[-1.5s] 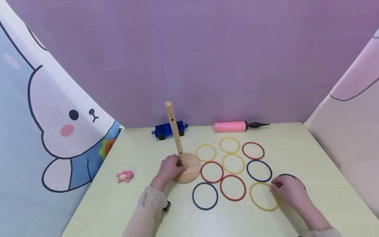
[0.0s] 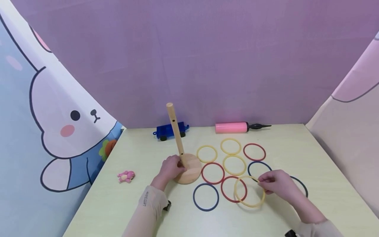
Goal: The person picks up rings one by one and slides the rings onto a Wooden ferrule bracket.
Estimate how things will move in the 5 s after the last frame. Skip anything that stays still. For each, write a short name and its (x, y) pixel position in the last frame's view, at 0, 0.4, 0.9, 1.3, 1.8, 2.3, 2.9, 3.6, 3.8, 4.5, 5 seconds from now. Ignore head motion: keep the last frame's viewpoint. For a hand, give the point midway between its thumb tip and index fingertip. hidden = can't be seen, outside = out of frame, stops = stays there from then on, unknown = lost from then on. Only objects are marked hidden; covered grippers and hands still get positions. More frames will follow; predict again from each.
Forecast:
yellow plastic ring: (249, 192) (234, 184) (216, 174) (203, 166) (189, 155) (178, 136) (175, 119) (177, 117) (178, 116) (182, 129) (185, 142)
right hand: (257, 184) (242, 176) (225, 166) (213, 159) (201, 147) (191, 129) (188, 113) (192, 114) (191, 114) (193, 126) (195, 139)

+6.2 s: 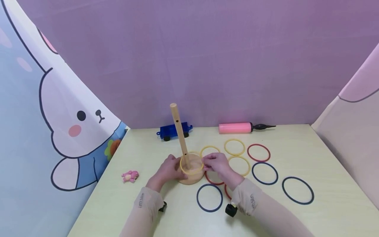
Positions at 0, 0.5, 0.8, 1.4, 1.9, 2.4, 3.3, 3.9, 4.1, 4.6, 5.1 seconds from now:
blue plastic ring: (210, 197) (210, 197) (210, 197) (210, 197) (210, 197) (210, 198) (209, 201) (205, 188) (203, 182) (198, 169) (190, 151)
right hand: (201, 160) (199, 164) (198, 164) (207, 173) (214, 186) (216, 190) (216, 193) (213, 180) (212, 174) (207, 162) (200, 144)

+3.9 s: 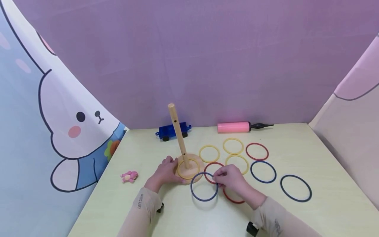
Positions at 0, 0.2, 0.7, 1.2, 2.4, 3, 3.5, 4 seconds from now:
blue plastic ring: (204, 187) (203, 181) (197, 168) (189, 150) (176, 117) (181, 123) (185, 136) (188, 149)
right hand: (212, 179) (211, 173) (205, 161) (199, 143) (189, 110) (193, 117) (195, 131) (196, 144)

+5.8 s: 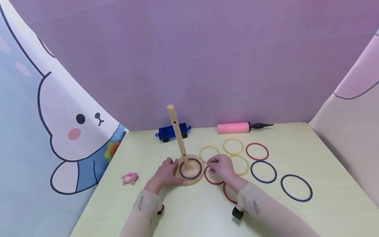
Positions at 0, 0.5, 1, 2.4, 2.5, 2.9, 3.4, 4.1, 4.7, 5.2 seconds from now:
red plastic ring: (236, 190) (236, 190) (236, 190) (235, 192) (234, 191) (227, 183) (217, 176) (204, 168) (193, 160) (187, 152)
right hand: (206, 164) (227, 173) (242, 182) (243, 187) (243, 186) (236, 178) (226, 170) (214, 162) (203, 153) (197, 144)

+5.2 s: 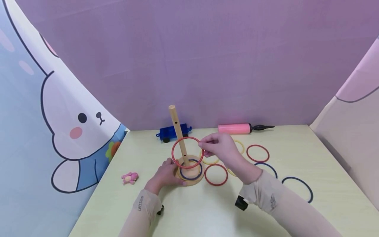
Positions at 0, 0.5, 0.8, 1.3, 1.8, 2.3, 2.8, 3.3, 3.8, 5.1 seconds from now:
red plastic ring: (188, 153) (181, 138) (178, 130) (176, 120) (178, 120) (183, 133) (187, 146) (190, 158) (191, 164) (192, 166)
right hand: (198, 145) (193, 130) (190, 122) (188, 113) (190, 114) (194, 128) (197, 141) (199, 154) (200, 161) (211, 163)

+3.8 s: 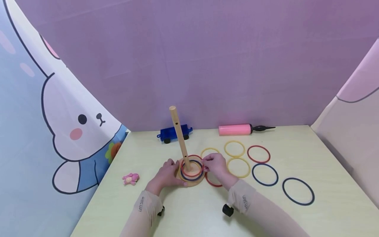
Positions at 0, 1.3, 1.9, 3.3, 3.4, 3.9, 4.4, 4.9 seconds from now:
blue plastic ring: (298, 192) (298, 192) (298, 192) (298, 192) (298, 191) (300, 193) (296, 192) (280, 184)
right hand: (201, 162) (212, 164) (235, 167) (313, 186) (313, 187) (312, 191) (309, 191) (291, 184)

